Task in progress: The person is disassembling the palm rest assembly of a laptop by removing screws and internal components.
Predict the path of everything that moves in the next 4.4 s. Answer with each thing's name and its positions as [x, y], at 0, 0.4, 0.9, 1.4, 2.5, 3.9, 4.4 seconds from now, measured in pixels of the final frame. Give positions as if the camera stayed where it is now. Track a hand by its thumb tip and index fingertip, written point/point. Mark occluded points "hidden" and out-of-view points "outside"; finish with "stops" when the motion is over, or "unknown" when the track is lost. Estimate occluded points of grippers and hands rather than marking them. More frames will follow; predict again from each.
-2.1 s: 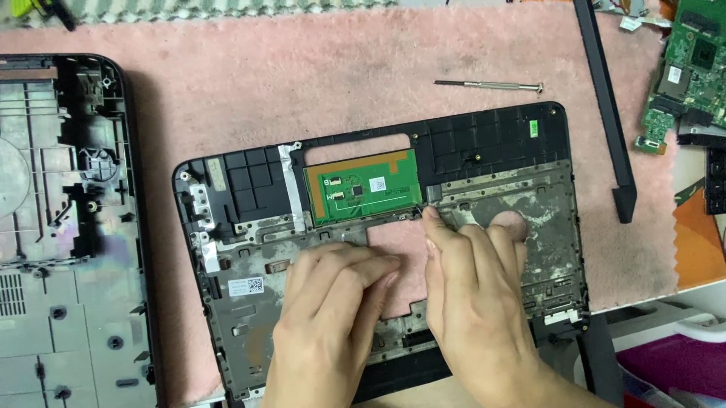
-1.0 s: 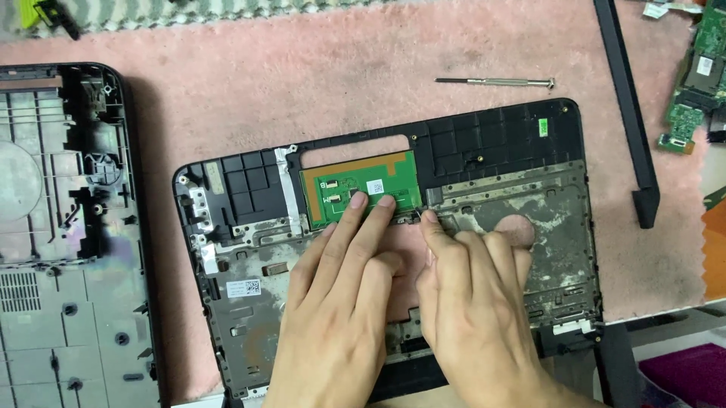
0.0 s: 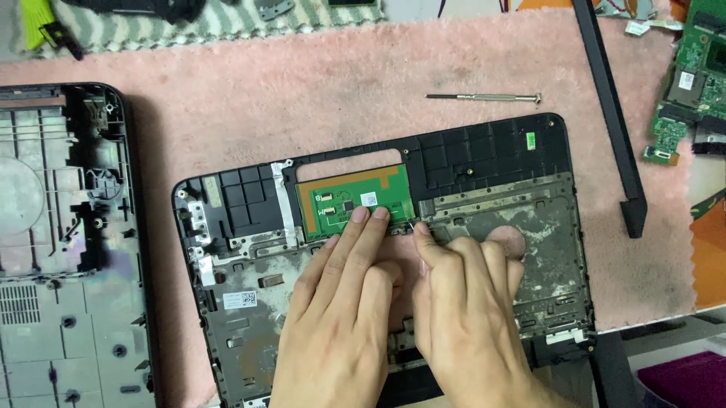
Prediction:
silver precision screwdriver with flat tip: hidden hidden hidden hidden [479, 261] [454, 274] [486, 268]
small metal clip: hidden hidden hidden hidden [392, 215] [354, 295] [363, 297]
left hand: [391, 289]/[393, 293] [391, 292]/[394, 297] [387, 290]/[392, 293] [379, 293]/[387, 297] [364, 264]/[344, 227] [357, 324]/[346, 285] [351, 342]/[339, 282]
right hand: [426, 267]/[419, 234] [427, 267]/[418, 235] [427, 268]/[418, 236] [436, 249]/[419, 223] [451, 242]/[421, 212] [426, 294]/[420, 283] [423, 292]/[410, 277]

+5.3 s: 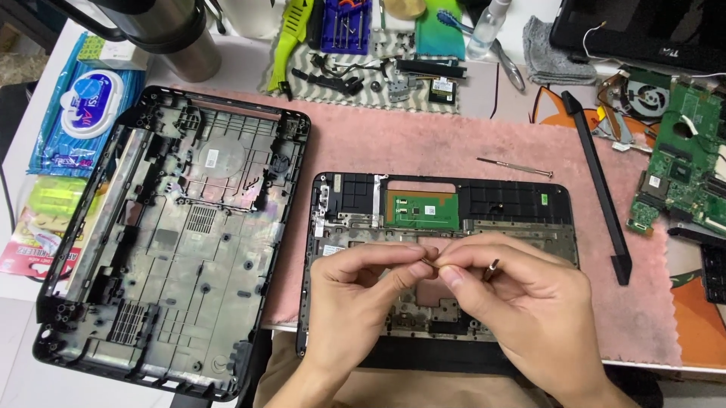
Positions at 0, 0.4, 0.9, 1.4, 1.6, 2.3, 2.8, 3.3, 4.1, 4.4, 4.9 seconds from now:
silver precision screwdriver with flat tip: [484, 270] [452, 277] [457, 118] [459, 29] [480, 29] hidden hidden [504, 161] [515, 198] [509, 200] [508, 206]
small metal clip: [431, 262] [422, 248] hidden hidden hidden hidden hidden hidden hidden hidden hidden
left hand: [427, 268]/[424, 255] [419, 259]/[422, 241] [398, 246]/[405, 219] [388, 271]/[401, 253] [392, 272]/[405, 256] [395, 271]/[405, 260] [389, 275]/[401, 259] [392, 271]/[402, 256] [449, 260]/[449, 229] [443, 253]/[444, 234] [441, 250]/[444, 238]
right hand: [449, 272]/[442, 272] [435, 268]/[433, 250] [422, 56]/[424, 65] [450, 37]/[444, 33] [462, 38]/[460, 36] [433, 40]/[432, 44] [398, 12]/outside [500, 168]/[491, 155] [508, 195]/[507, 194] [505, 198]/[500, 197] [502, 205]/[498, 200]

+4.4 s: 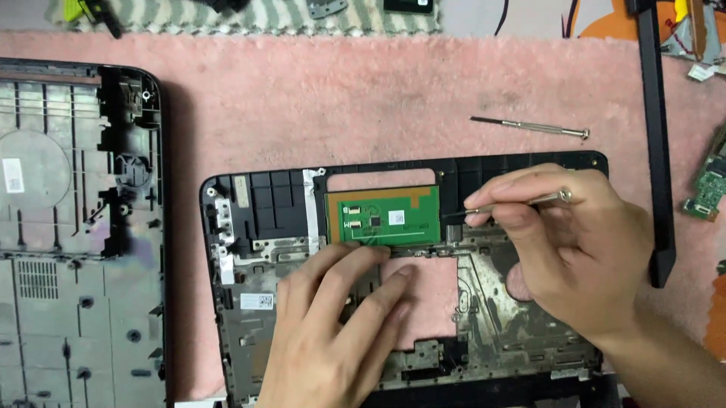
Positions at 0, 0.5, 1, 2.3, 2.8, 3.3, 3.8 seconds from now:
silver precision screwdriver with flat tip: [508, 205] [505, 212] [506, 219] [514, 222] [511, 220] [512, 218] [558, 185]
left hand: [403, 304]/[405, 271] [399, 302]/[404, 276] [400, 308]/[400, 280] [396, 307]/[392, 282] [392, 303]/[391, 281] [389, 302]/[389, 280] [382, 302]/[382, 279]
right hand: [502, 205]/[493, 196] [495, 211]/[490, 200] [490, 216]/[496, 205] [497, 225]/[497, 221] [499, 220]/[495, 212] [496, 218]/[492, 211] [518, 184]/[538, 184]

